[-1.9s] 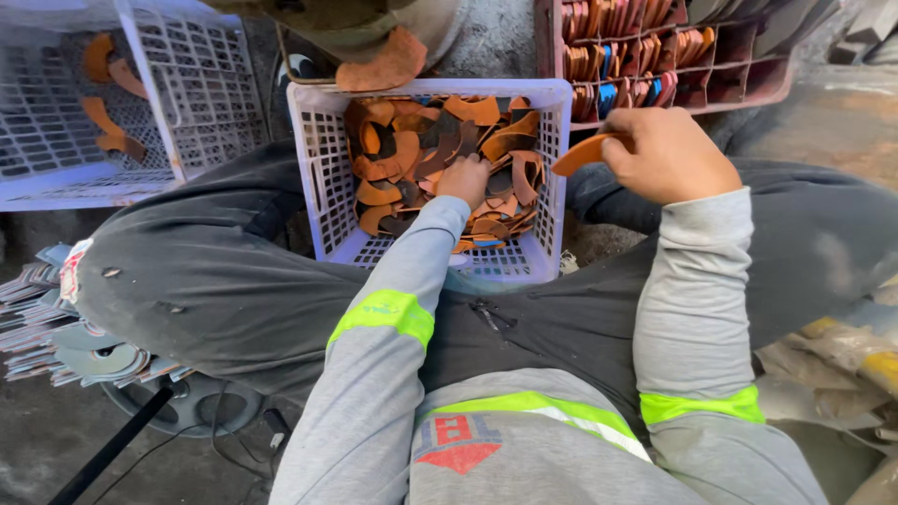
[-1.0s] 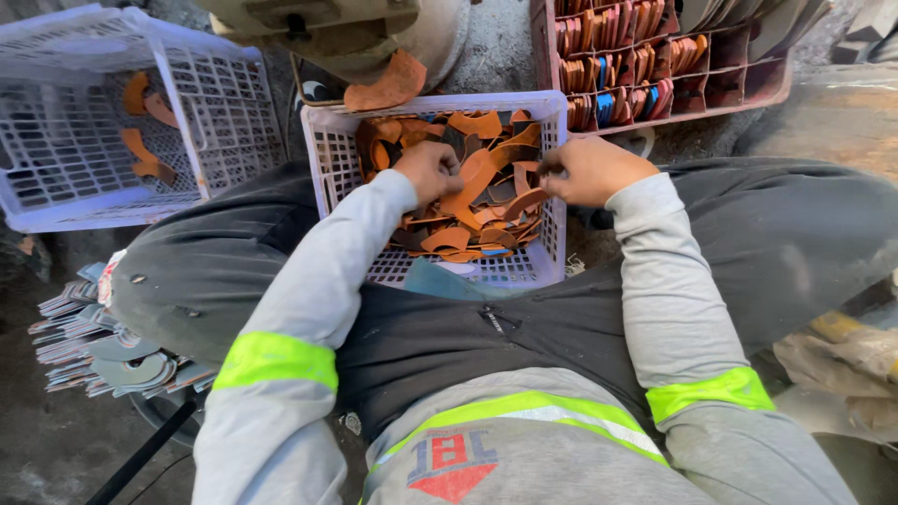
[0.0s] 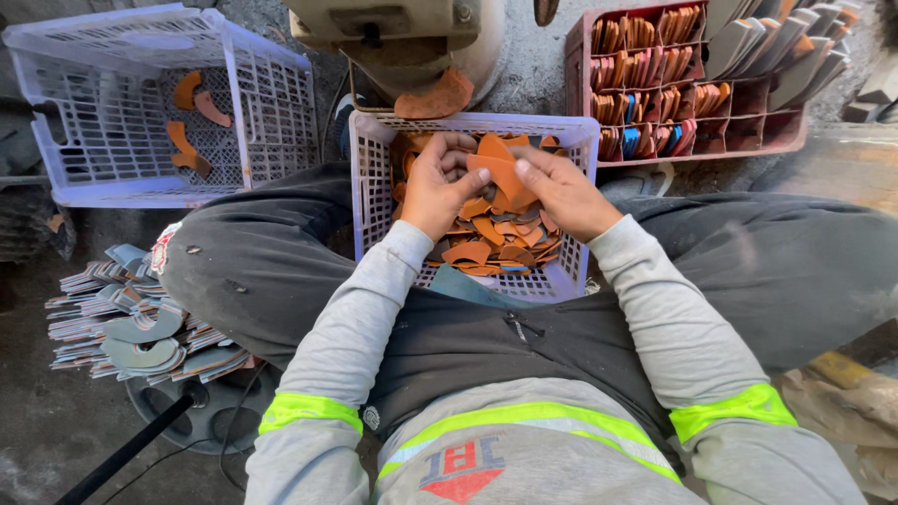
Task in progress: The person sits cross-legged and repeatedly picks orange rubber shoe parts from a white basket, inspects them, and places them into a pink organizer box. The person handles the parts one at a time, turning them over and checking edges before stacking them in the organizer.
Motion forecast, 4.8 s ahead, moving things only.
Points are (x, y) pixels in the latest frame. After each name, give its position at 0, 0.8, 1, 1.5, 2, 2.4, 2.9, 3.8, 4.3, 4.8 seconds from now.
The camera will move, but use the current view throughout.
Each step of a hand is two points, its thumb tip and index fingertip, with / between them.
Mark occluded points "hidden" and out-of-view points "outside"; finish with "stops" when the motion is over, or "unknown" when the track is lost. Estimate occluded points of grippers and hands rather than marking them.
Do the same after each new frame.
curved orange rubber piece: (516, 171) (483, 159) (483, 157) (486, 158) (503, 175) (498, 169) (486, 164) (496, 151) (502, 154) (498, 169)
curved orange rubber piece: (495, 164) (477, 159) (479, 158) (481, 158) (497, 175) (494, 169) (480, 165) (490, 151) (497, 155) (494, 169)
curved salmon-orange rubber piece: hidden hidden hidden hidden hidden hidden (553, 178) (503, 148) (508, 154) (535, 150)
left hand: (488, 173)/(478, 145) (469, 145)/(468, 114) (470, 143)/(469, 116) (477, 151)/(476, 111) (492, 161)/(496, 131) (492, 159)/(497, 124) (486, 151)/(491, 120) (484, 143)/(489, 111) (496, 151)/(498, 114) (487, 145)/(494, 123)
right hand: (516, 166)/(495, 153) (499, 197)/(486, 144) (500, 198)/(484, 148) (502, 198)/(490, 150) (557, 167)/(554, 163) (549, 175)/(557, 177) (579, 148)/(576, 140) (501, 202)/(511, 185) (508, 198)/(521, 180) (557, 157)/(564, 152)

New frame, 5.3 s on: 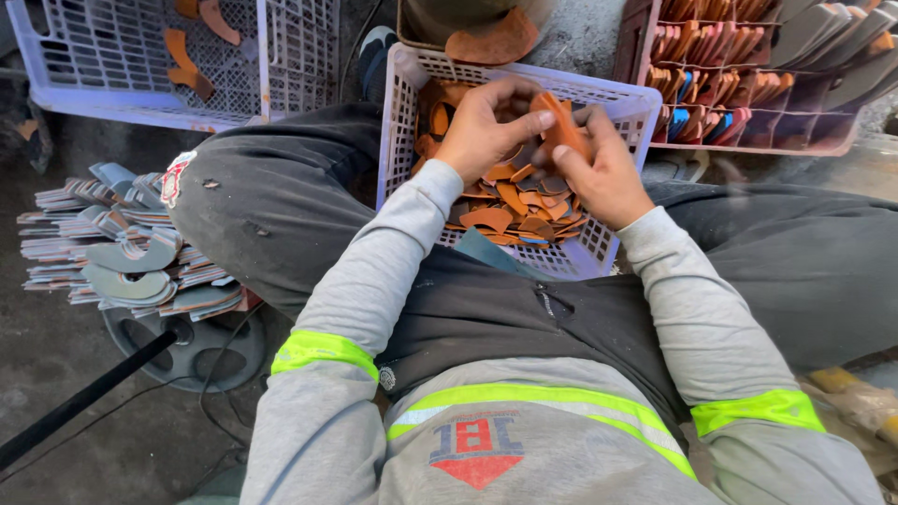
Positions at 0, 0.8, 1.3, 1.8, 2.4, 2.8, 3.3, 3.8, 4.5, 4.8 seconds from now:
curved orange rubber piece: hidden hidden (456, 133) (502, 122) (478, 111) hidden hidden hidden hidden hidden
left hand: (548, 113)/(546, 93) (446, 202)/(440, 170) (452, 127)/(464, 121) (496, 132)/(501, 115) (479, 110)/(480, 101) (441, 143)/(434, 138) (432, 158)/(426, 201) (435, 144)/(421, 185) (459, 136)/(422, 126) (445, 114)/(408, 142)
right hand: (555, 147)/(559, 130) (490, 177)/(481, 154) (483, 161)/(478, 146) (513, 161)/(517, 129) (531, 161)/(536, 132) (536, 188)/(544, 161) (527, 193)/(528, 173) (529, 195)/(530, 173) (553, 169)/(555, 152) (557, 163)/(560, 149)

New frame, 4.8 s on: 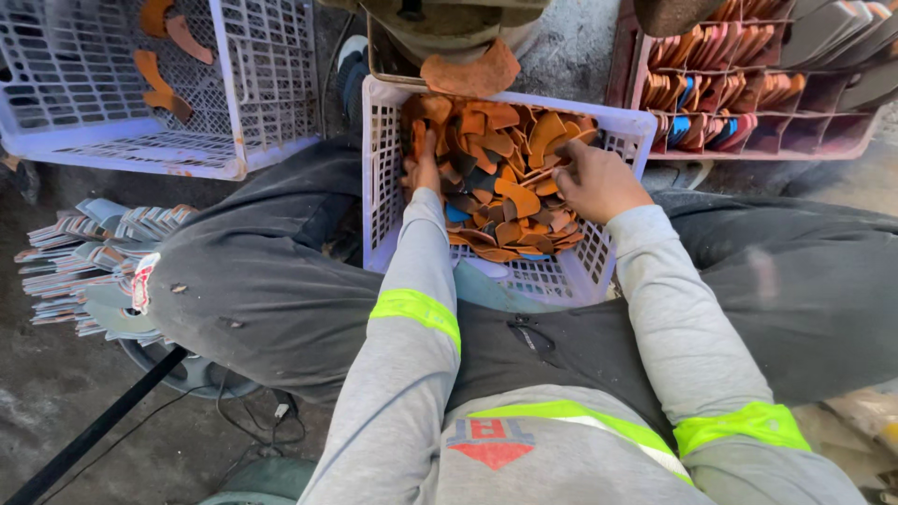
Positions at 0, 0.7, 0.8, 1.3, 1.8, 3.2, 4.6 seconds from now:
left hand: (437, 117)/(401, 143) (486, 137)/(454, 133) (491, 124)/(454, 118) (564, 183)/(546, 143) (447, 137)/(465, 130) (477, 246)/(487, 209) (494, 246)/(480, 210)
right hand: (557, 170)/(560, 153) (551, 170)/(555, 148) (552, 171)/(556, 149) (575, 143)/(586, 124) (589, 138)/(599, 117) (554, 173)/(556, 149) (470, 183)/(449, 171)

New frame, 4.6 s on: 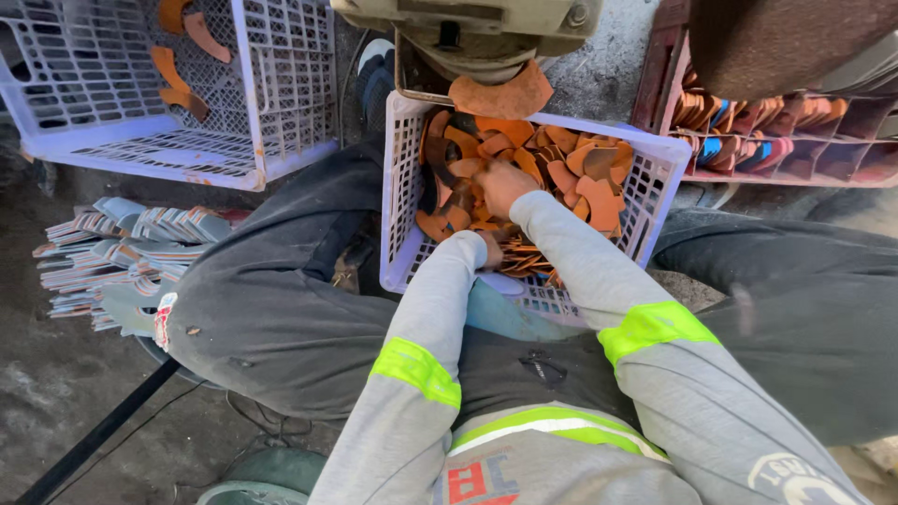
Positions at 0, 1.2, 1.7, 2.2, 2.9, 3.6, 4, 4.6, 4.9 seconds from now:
curved rubber piece with dark grey back: hidden (473, 157) (503, 172) (494, 160) (442, 142) (443, 144) (449, 155) (443, 153) (435, 146)
left hand: (507, 253)/(493, 215) (442, 168)/(448, 136) (490, 192)/(498, 179) (485, 150)/(506, 146) (445, 144)/(442, 107) (452, 169)/(444, 128) (457, 179)/(446, 138) (455, 175)/(441, 135) (448, 167)/(437, 127)
right hand: (486, 190)/(465, 176) (475, 196)/(483, 192) (502, 208)/(509, 187) (514, 169)/(509, 180) (502, 215)/(509, 206) (445, 193)/(458, 147) (463, 185)/(473, 156) (440, 184)/(450, 158) (424, 188)/(436, 160)

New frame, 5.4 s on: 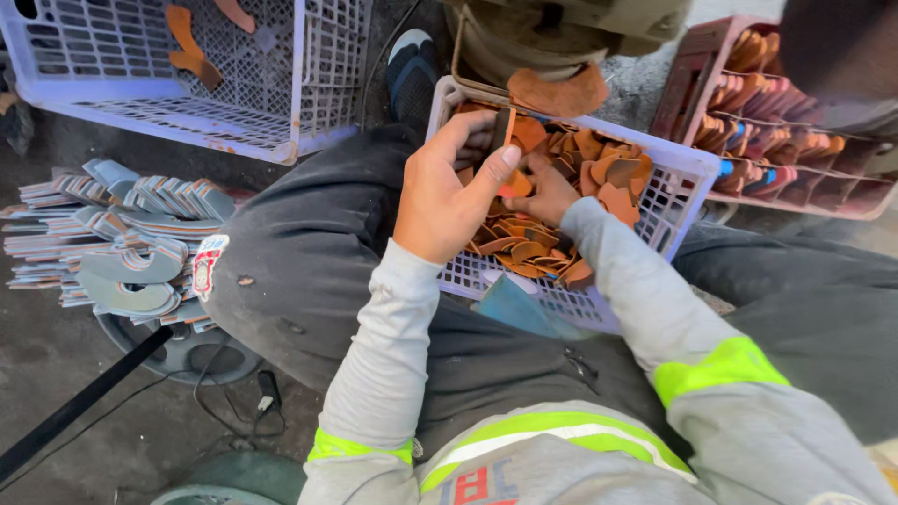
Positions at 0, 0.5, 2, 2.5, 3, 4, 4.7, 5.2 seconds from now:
curved rubber piece with dark grey back: (504, 132) (542, 184) hidden (483, 92) (492, 100) (566, 155) (577, 150) (586, 163)
curved salmon-orange rubber piece: hidden (593, 245) (672, 135) hidden hidden hidden hidden hidden
curved red rubber piece: hidden hidden hidden (522, 68) (533, 70) (573, 156) (583, 151) (590, 164)
left hand: (514, 150)/(502, 118) (550, 202)/(534, 175) (545, 178)/(540, 166) (507, 90)/(494, 65) (514, 96)/(502, 76) (556, 109)/(560, 88) (570, 120)/(577, 85) (591, 152)/(600, 114)
right hand: (503, 203)/(508, 165) (618, 237)/(613, 235) (689, 127)/(674, 120) (542, 87)/(542, 48) (550, 94)/(561, 56) (580, 208)/(584, 156) (580, 211)/(586, 157) (590, 193)/(616, 162)

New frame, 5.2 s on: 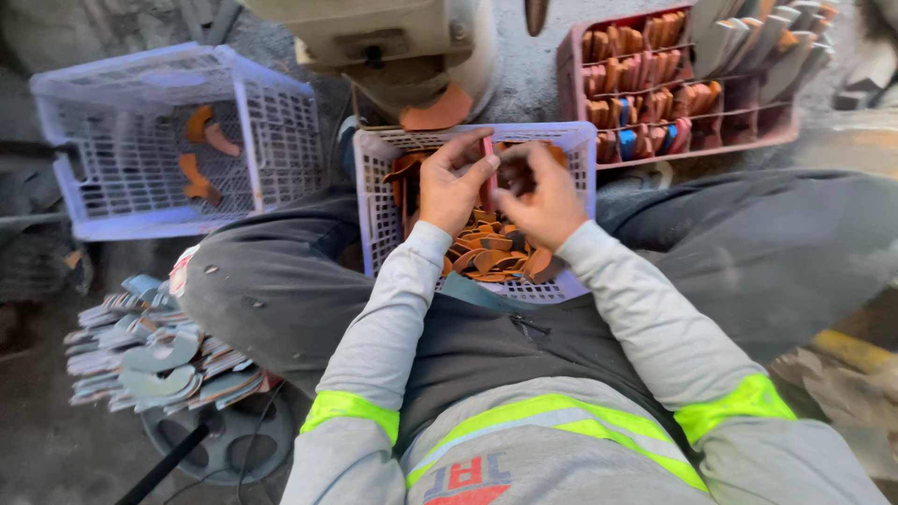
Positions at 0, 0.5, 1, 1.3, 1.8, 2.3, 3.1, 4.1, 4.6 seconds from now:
curved rubber piece with dark grey back: (488, 171) (525, 167) (701, 119) (745, 136) (739, 105) (729, 103) hidden hidden hidden
curved red rubber piece: (492, 171) (531, 168) (704, 120) (748, 137) (742, 106) (732, 104) hidden hidden hidden
left hand: (492, 163)/(489, 133) (518, 177)/(523, 146) (530, 190)/(525, 152) (520, 199)/(517, 167) (514, 209)/(512, 183) (511, 219)/(510, 192) (405, 154)/(399, 152) (424, 185)/(412, 150) (455, 225)/(454, 203)
right hand: (497, 192)/(508, 162) (527, 180)/(541, 155) (723, 99)/(744, 89) (767, 107)/(788, 108) (748, 88)/(771, 86) (721, 96)/(740, 91) (698, 83)/(713, 74) (518, 238)/(520, 220) (521, 237)/(521, 220)

